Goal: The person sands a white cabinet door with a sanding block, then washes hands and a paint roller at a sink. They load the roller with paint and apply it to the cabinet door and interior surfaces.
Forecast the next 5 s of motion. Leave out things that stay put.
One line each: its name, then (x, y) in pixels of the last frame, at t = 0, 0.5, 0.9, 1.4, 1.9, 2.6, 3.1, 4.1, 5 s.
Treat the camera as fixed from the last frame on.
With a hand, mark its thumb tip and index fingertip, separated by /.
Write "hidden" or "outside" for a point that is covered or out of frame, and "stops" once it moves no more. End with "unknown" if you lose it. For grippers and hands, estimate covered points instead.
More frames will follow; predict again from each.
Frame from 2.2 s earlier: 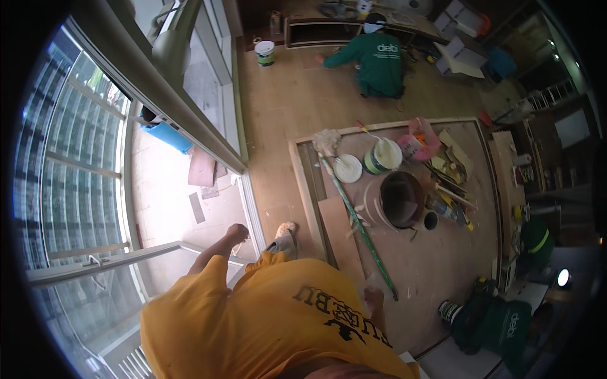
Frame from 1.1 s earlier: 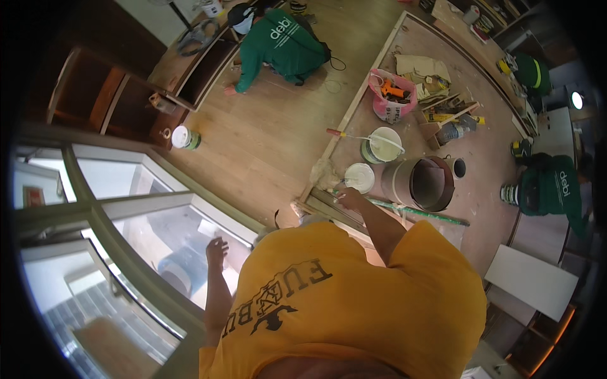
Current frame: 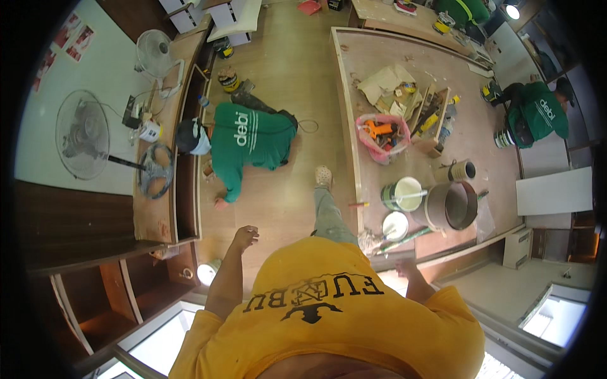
left hand: (255, 232)/(257, 231) (261, 147)/(262, 148) (277, 94)/(278, 96) (273, 10)/(275, 11) (247, 19)/(248, 20) outside outside outside outside
right hand: (395, 263)/(393, 261) (371, 103)/(370, 97) (377, 82)/(376, 81) (366, 65)/(360, 66) outside outside outside outside outside

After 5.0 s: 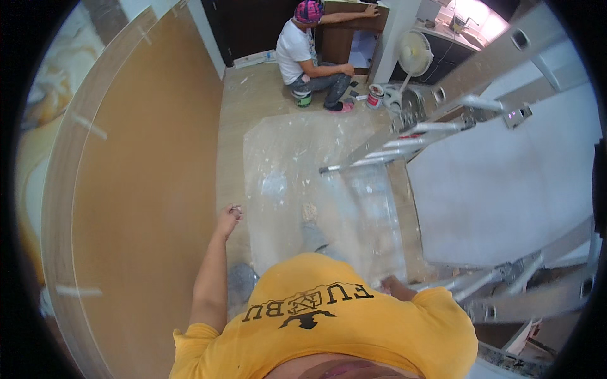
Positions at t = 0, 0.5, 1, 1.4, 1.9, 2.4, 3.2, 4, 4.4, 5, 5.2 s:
left hand: (242, 212)/(245, 211) (234, 185)/(236, 190) (269, 86)/(269, 90) (350, 71)/(351, 75) (395, 61)/(393, 65) (438, 41)/(439, 44) (461, 40)/(462, 42) (470, 35)/(470, 37) (463, 31)/(462, 32) stops
right hand: (386, 287)/(387, 284) (325, 140)/(324, 135) (355, 149)/(356, 150) (368, 159)/(365, 160) (429, 103)/(429, 105) (450, 92)/(449, 94) (465, 95)/(465, 95) (478, 56)/(477, 56) (467, 36)/(467, 34) stops

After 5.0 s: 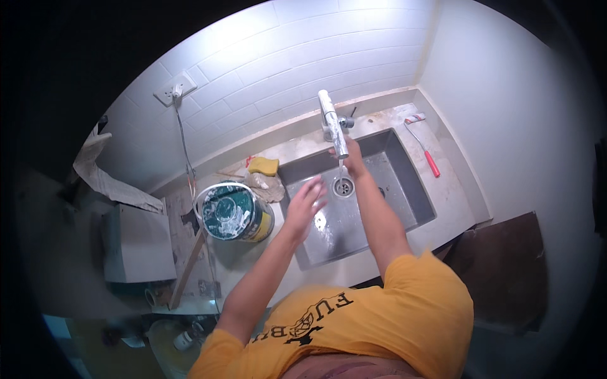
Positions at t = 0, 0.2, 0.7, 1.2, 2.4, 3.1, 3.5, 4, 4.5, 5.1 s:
small paint roller with red handle: (422, 145) (422, 145) (422, 145) (422, 145) (346, 208) (339, 184) (331, 198) (358, 191) (342, 182) (326, 212)
chrome faucet lever: (350, 118) (350, 118) (350, 118) (350, 118) (350, 118) (350, 118) (350, 118) (350, 118) (336, 121) (338, 119)
left hand: (310, 191)/(314, 184) (331, 161)/(335, 164) (318, 155)/(326, 153) (325, 157)/(326, 159) (340, 175)/(338, 170) (335, 156)/(346, 164) (322, 163)/(327, 162) (330, 168)/(331, 167) (344, 173)/(343, 170) (323, 169)/(322, 183)
right hand: (331, 146)/(330, 137) (331, 164)/(323, 162) (329, 162)/(325, 154) (327, 168)/(311, 167) (368, 226)/(362, 216) (341, 170)/(333, 167) (327, 162)/(320, 164) (333, 157)/(328, 156) (334, 116)/(339, 106) (339, 218)/(340, 210)

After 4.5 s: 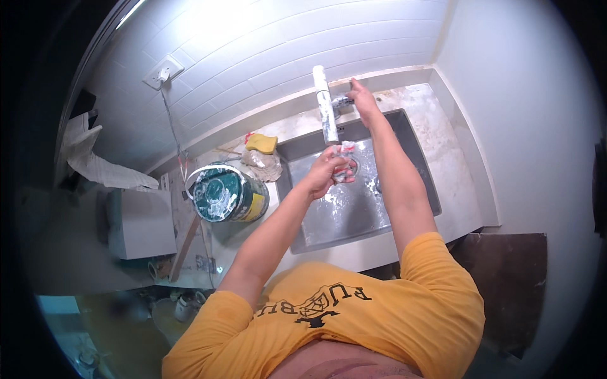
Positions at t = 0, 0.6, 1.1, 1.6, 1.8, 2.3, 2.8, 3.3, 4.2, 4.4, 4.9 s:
small paint roller with red handle: (346, 166) (329, 194) (335, 206) (337, 209) (338, 212) (343, 205) (337, 216) (350, 202) (336, 210) (309, 223) (219, 280)
left hand: (349, 156)/(349, 152) (328, 149)/(325, 163) (317, 169)/(313, 180) (316, 166)/(314, 181) (311, 168)/(312, 183) (328, 174)/(318, 177) (327, 166)/(326, 180) (348, 187)/(350, 195) (288, 221)/(300, 221) (274, 239)/(281, 239) (210, 280)/(214, 269)
right hand: (347, 91)/(354, 80) (342, 200)/(345, 191) (363, 209)/(371, 206) (364, 213)/(371, 208) (366, 215)/(371, 210) (368, 213)/(376, 209) (364, 230)/(355, 228) (355, 213)/(352, 210) (362, 229)/(354, 219) (350, 240)/(339, 229) (274, 279)/(262, 269)

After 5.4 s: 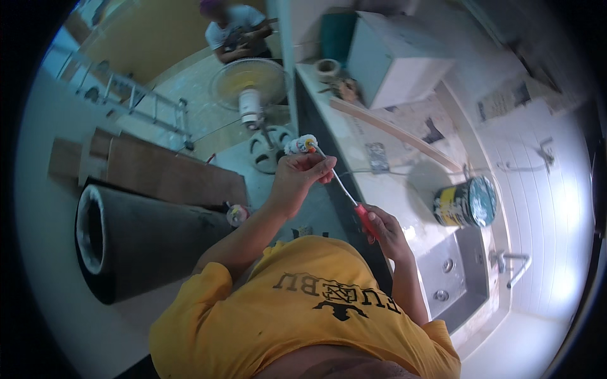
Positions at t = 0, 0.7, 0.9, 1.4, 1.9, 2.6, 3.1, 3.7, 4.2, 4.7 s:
small paint roller with red handle: (340, 182) (247, 129) (245, 129) (268, 142) (253, 137) (248, 151) (249, 153) (210, 155) (182, 143) (186, 135)
green paint bucket with yellow label: (466, 203) (466, 203) (466, 203) (466, 203) (466, 203) (463, 199) (462, 199) (433, 209) (289, 148) (271, 125)
left hand: (331, 163)/(334, 164) (241, 177)/(245, 168) (247, 181)/(251, 167) (303, 188)/(296, 165) (268, 171)/(264, 166) (268, 188)/(262, 181) (270, 188)/(263, 181) (227, 180)/(222, 178) (189, 165)/(186, 166) (184, 147)/(184, 147)
right hand: (370, 215)/(359, 208) (275, 158)/(255, 167) (274, 156)/(254, 167) (299, 173)/(284, 182) (455, 186)/(464, 171) (487, 192)/(491, 186) (489, 188)/(491, 191) (460, 187)/(466, 181) (301, 135)/(307, 128) (270, 95)/(270, 91)

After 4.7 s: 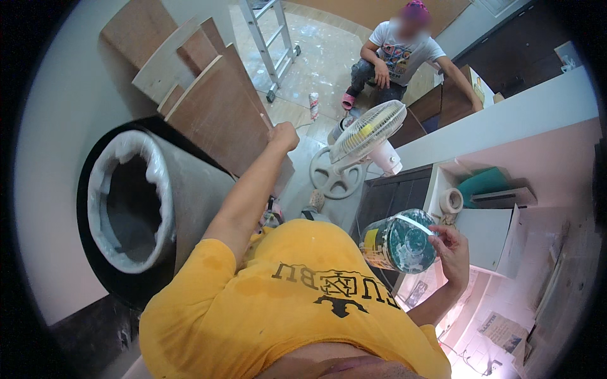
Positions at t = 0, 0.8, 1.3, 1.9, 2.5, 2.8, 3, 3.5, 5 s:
small paint roller with red handle: (302, 125) (343, 87) (344, 78) (346, 73) (343, 68) (339, 72) (342, 65) (336, 34) (313, 14)
green paint bucket with yellow label: (400, 243) (438, 192) (420, 176) (429, 201) (444, 194) (443, 151) (428, 106) (411, 69) (357, 36)
left hand: (290, 138)/(288, 134) (330, 94)/(326, 91) (330, 82)/(327, 81) (334, 79)/(330, 79) (329, 71)/(325, 70) (325, 72)/(319, 72) (326, 63)/(321, 65) (321, 36)/(326, 45) (298, 20)/(305, 24)
right hand: (431, 239)/(432, 230) (456, 189)/(456, 184) (449, 173)/(449, 170) (451, 195)/(451, 191) (472, 186)/(477, 187) (485, 133)/(494, 142) (477, 83)/(485, 92) (440, 43)/(450, 50) (362, 23)/(363, 23)

